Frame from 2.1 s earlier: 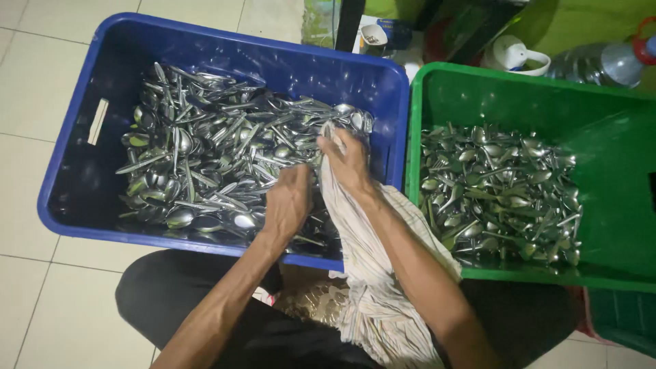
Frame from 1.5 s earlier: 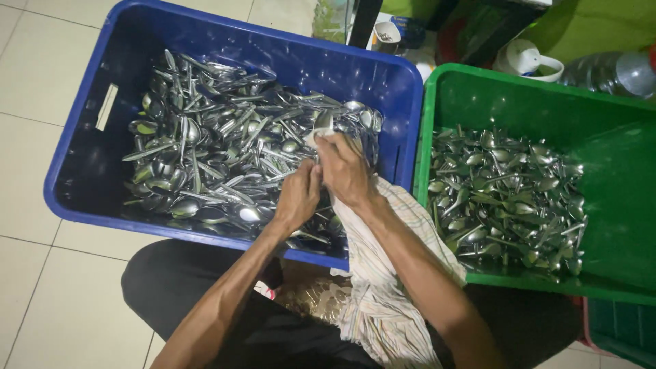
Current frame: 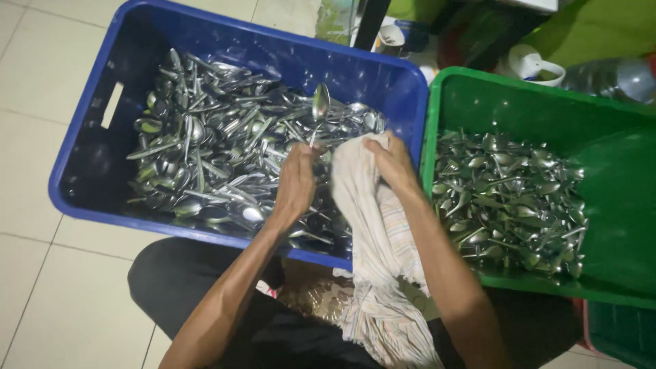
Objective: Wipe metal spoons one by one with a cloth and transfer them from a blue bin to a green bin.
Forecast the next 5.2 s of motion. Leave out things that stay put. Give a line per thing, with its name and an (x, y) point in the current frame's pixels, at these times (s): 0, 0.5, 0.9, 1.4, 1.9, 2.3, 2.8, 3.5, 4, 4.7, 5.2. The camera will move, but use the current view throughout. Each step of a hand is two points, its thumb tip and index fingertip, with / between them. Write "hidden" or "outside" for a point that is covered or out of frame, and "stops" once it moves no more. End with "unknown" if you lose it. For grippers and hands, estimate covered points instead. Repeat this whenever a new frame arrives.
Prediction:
striped white cloth: (377, 241) (375, 252) (380, 262) (385, 270) (386, 270) (382, 270) (379, 243) (407, 215) (369, 210) (362, 251) (363, 247)
metal spoon: (319, 115) (336, 121) (366, 127) (290, 165) (288, 162) (288, 136) (336, 161) (302, 188) (308, 162) (314, 156) (317, 152)
left hand: (305, 143)/(323, 157) (326, 159)/(334, 173) (357, 195)/(349, 200) (267, 123)/(284, 144) (265, 120)/(281, 142) (296, 139)/(319, 140) (362, 188)/(354, 182) (330, 206)/(309, 241) (335, 149)/(332, 142) (320, 176)/(330, 180) (312, 172)/(320, 165)
right hand: (362, 143)/(370, 145) (353, 135)/(343, 135) (363, 133)/(349, 144) (294, 178)/(299, 198) (296, 184)/(296, 201) (310, 186)/(304, 189) (378, 142)/(383, 112) (455, 251)/(452, 233) (397, 147)/(403, 144) (319, 165)/(322, 161) (351, 140)/(351, 138)

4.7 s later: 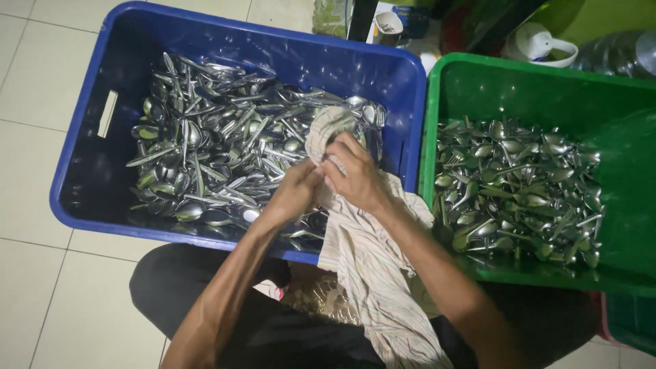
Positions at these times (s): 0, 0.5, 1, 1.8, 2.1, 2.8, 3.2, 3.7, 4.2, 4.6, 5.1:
striped white cloth: (367, 246) (367, 242) (364, 238) (368, 254) (365, 262) (366, 282) (357, 283) (355, 274) (366, 256) (364, 243) (361, 240)
metal spoon: (314, 151) (318, 147) (322, 154) (290, 150) (278, 149) hidden hidden hidden hidden hidden hidden
metal spoon: hidden hidden hidden hidden hidden hidden hidden hidden (303, 147) (324, 145) (338, 136)
left hand: (321, 172)/(332, 175) (313, 168)/(322, 160) (315, 168)/(326, 147) (269, 125)/(302, 120) (258, 114)/(284, 113) (355, 81)/(350, 35) (259, 152)/(259, 149) (268, 146)/(276, 136) (292, 155)/(301, 163) (302, 167)/(307, 174) (305, 163)/(317, 173)
right hand: (321, 160)/(324, 156) (352, 134)/(352, 132) (371, 121)/(363, 122) (306, 165)/(300, 161) (288, 186)/(297, 168) (289, 203)/(301, 197) (291, 216)/(296, 206) (292, 206)/(298, 196) (334, 135)/(333, 124) (355, 121)/(351, 128) (371, 120)/(365, 111)

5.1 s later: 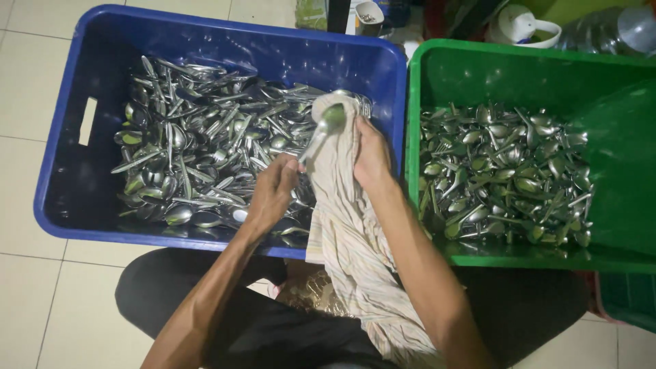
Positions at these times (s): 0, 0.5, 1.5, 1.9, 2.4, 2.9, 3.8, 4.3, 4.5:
striped white cloth: (354, 236) (353, 233) (348, 252) (348, 255) (345, 259) (351, 262) (355, 263) (355, 250) (356, 254)
metal spoon: (322, 133) (330, 137) (281, 152) (254, 157) (255, 158) (252, 159) (265, 122) (293, 126) (303, 153)
left hand: (291, 163)/(304, 172) (302, 169)/(313, 180) (271, 124)/(277, 119) (251, 133)/(257, 130) (245, 125)/(260, 118) (220, 119)/(247, 134) (289, 141)/(305, 134) (284, 149)/(300, 154) (296, 156)/(312, 166)
right hand: (355, 115)/(350, 106) (353, 115)/(349, 110) (299, 155)/(287, 164) (276, 174)/(274, 177) (294, 163)/(290, 207) (274, 193)/(281, 199) (294, 165)/(301, 153) (327, 128)/(333, 114) (301, 140)/(303, 134)

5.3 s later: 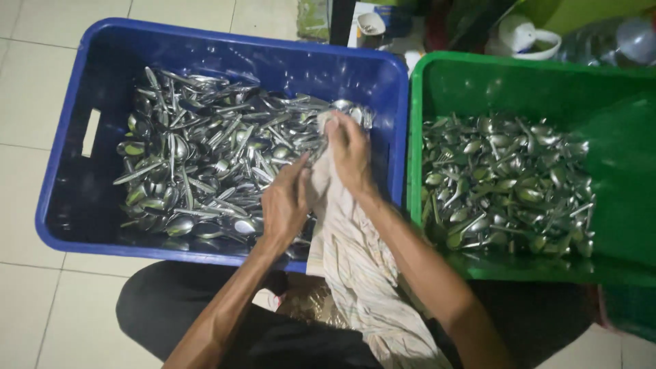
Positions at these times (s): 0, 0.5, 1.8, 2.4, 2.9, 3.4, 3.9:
striped white cloth: (357, 251) (356, 268) (350, 285) (350, 266) (351, 262) (349, 256) (351, 234)
metal spoon: (316, 156) (304, 189) (531, 159) hidden hidden hidden hidden
left hand: (304, 169)/(311, 156) (266, 142)/(287, 138) (312, 90)/(319, 60) (227, 185)/(222, 184) (180, 160)/(174, 157) (167, 190)/(162, 185) (300, 153)/(291, 161)
right hand: (326, 124)/(325, 118) (298, 169)/(296, 165) (297, 189)/(293, 193) (308, 166)/(312, 150) (320, 157)/(325, 146) (320, 155)/(324, 127) (351, 123)/(346, 106)

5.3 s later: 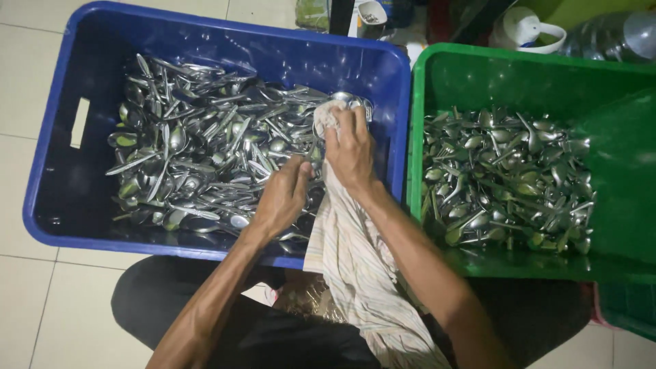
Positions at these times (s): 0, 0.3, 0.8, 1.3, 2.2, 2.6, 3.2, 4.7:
metal spoon: (311, 156) (319, 138) (322, 142) (325, 146) (297, 121) (283, 108) (267, 91) hidden
left hand: (307, 165)/(314, 177) (300, 168)/(314, 180) (294, 162)/(307, 174) (306, 181)/(305, 178) (312, 175)/(314, 178) (280, 152)/(293, 162) (290, 143)/(286, 152) (348, 204)/(339, 207)
right hand: (329, 123)/(331, 112) (351, 112)/(356, 107) (312, 140)/(305, 126) (348, 106)/(342, 106) (316, 143)/(312, 136) (340, 128)/(339, 125) (338, 154)/(338, 160) (339, 136)/(333, 151)

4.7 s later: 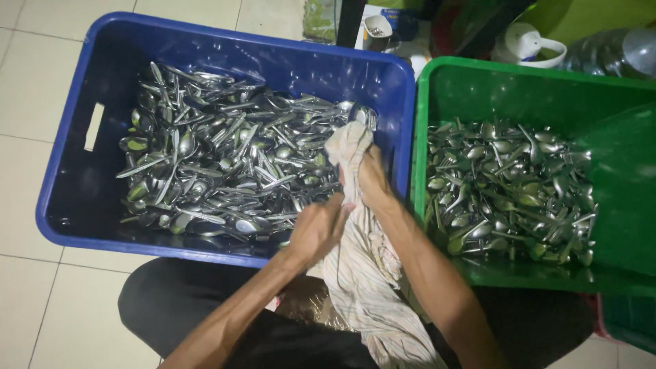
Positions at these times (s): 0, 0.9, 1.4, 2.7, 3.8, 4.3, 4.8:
striped white cloth: (367, 256) (356, 261) (357, 274) (355, 241) (358, 255) stops
metal spoon: hidden hidden hidden (286, 130) (324, 141) (333, 158) (321, 153)
left hand: (353, 210)/(344, 213) (296, 136)/(324, 154) (275, 141)/(306, 152) (322, 160)/(310, 151) (304, 170)/(320, 173) (318, 183)/(325, 185) (310, 174)/(317, 175)
right hand: (345, 144)/(339, 158) (307, 187)/(299, 190) (307, 199)/(306, 179) (363, 130)/(336, 137) (349, 134)/(346, 123) (354, 136)/(352, 126) (351, 137)/(356, 131)

